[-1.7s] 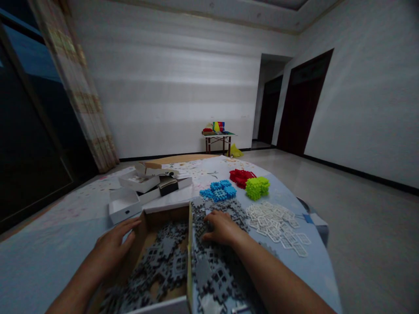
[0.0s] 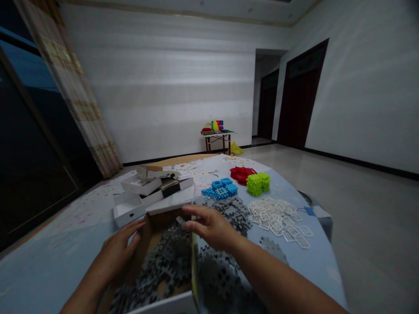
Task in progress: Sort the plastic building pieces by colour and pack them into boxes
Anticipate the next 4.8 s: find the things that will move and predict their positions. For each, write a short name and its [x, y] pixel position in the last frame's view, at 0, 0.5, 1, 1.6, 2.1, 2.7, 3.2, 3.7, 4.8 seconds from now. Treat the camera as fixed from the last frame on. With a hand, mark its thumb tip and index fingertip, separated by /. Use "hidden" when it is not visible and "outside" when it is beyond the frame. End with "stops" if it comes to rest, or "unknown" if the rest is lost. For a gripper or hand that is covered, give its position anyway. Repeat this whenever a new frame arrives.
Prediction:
bunch of grey building pieces: hidden [221, 222] [222, 226] [215, 206] [169, 228] hidden hidden hidden hidden
bunch of grey building pieces: hidden hidden hidden hidden hidden hidden [218, 212] [212, 213] [198, 192]
right hand: [185, 227]/[180, 211] [223, 234]/[218, 213] [223, 242]/[216, 218] [214, 208]/[219, 208] [163, 225]/[171, 222] [220, 204]/[225, 195] [218, 220]/[219, 209] [213, 219]/[212, 210] [196, 197]/[199, 197]

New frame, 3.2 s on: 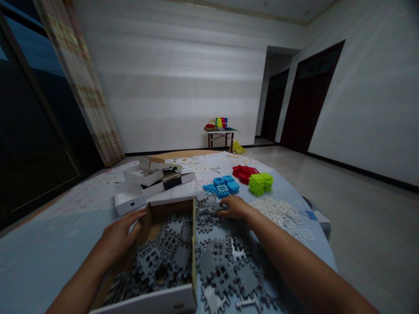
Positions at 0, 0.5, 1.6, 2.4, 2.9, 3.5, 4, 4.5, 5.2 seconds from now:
bunch of grey building pieces: [219, 208] [212, 209] [201, 187] hidden hidden hidden hidden hidden hidden
grey solid square tiles: hidden hidden hidden hidden [229, 212] [227, 211] [230, 200] [173, 211] [168, 271]
right hand: [218, 215]/[219, 206] [213, 215]/[212, 205] [199, 191]/[201, 191] [223, 224]/[224, 202] [229, 219]/[223, 210] [232, 214]/[224, 211] [229, 204]/[226, 202] [176, 218]/[169, 198] [198, 238]/[196, 210]

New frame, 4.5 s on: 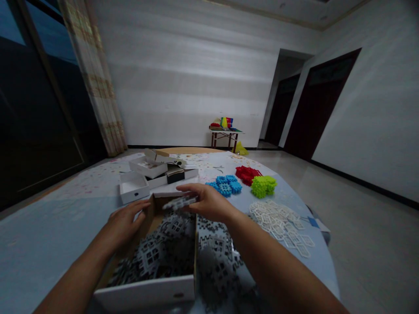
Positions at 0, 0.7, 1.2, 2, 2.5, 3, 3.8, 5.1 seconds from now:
grey solid square tiles: [179, 203] [176, 259] stops
bunch of grey building pieces: hidden [203, 215] [208, 211] [211, 184] hidden hidden hidden hidden
grey toothed tile: hidden hidden hidden [202, 206] [202, 206] [202, 206] [203, 202] [213, 200]
right hand: [182, 210]/[175, 190] [199, 232]/[198, 206] [208, 218]/[202, 206] [211, 181]/[209, 167] [178, 197]/[173, 187] [208, 191]/[204, 190] [198, 204]/[197, 194] [208, 209]/[210, 192]

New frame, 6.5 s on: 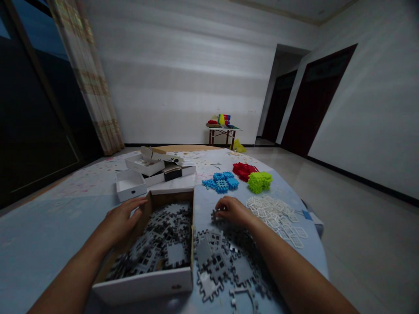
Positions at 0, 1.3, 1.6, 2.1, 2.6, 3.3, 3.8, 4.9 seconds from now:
stack of grey toothed tiles: [206, 247] [206, 240] [206, 223] [213, 204] [175, 189] hidden hidden hidden
grey window tile: hidden hidden hidden hidden hidden hidden [202, 191] [182, 208]
grey open square frame: [243, 301] [243, 301] [243, 301] [243, 301] [243, 301] [243, 301] [243, 301] [224, 281]
right hand: [219, 215]/[217, 211] [204, 260]/[200, 224] [206, 240]/[204, 212] [210, 212]/[210, 193] [179, 188]/[184, 167] [201, 236]/[198, 211] [198, 202]/[203, 185] [233, 280]/[225, 225]

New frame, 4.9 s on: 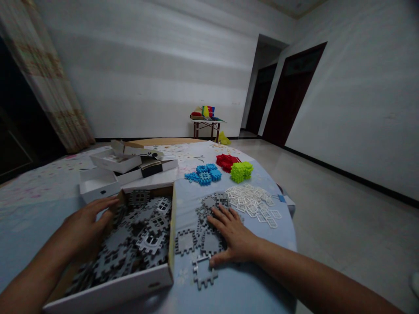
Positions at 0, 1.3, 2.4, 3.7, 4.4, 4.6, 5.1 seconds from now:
grey open square frame: [205, 271] hidden [189, 234] stops
bunch of grey building pieces: hidden [209, 191] [204, 190] [183, 173] hidden hidden hidden
right hand: [214, 268]/[207, 217] [185, 245]/[182, 220] [200, 195]/[204, 184] [180, 173]/[185, 161] [182, 184]/[181, 176] [182, 196]/[182, 187] [182, 210]/[181, 198]

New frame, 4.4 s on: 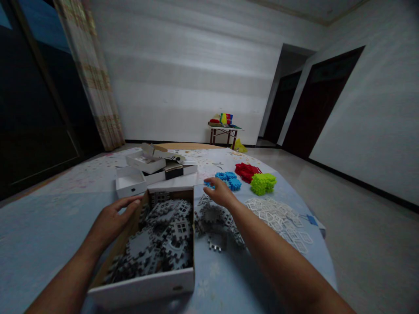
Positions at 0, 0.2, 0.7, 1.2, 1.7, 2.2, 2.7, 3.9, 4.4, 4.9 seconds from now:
bunch of grey building pieces: [211, 212] [208, 209] [207, 208] [208, 211] [222, 195] [198, 175] hidden hidden hidden hidden
stack of grey square tiles: hidden hidden hidden hidden [207, 233] [207, 233] [207, 233] [218, 186] [178, 225] [178, 225]
bunch of grey building pieces: hidden hidden hidden hidden hidden hidden hidden [229, 228] [229, 228] [221, 221]
right hand: [204, 189]/[203, 181] [203, 202]/[202, 192] [203, 216]/[201, 203] [202, 221]/[201, 206] [219, 200]/[214, 196] [196, 179]/[191, 169] [207, 219]/[202, 199] [210, 193]/[216, 176] [206, 205]/[206, 188] [221, 236]/[217, 212]

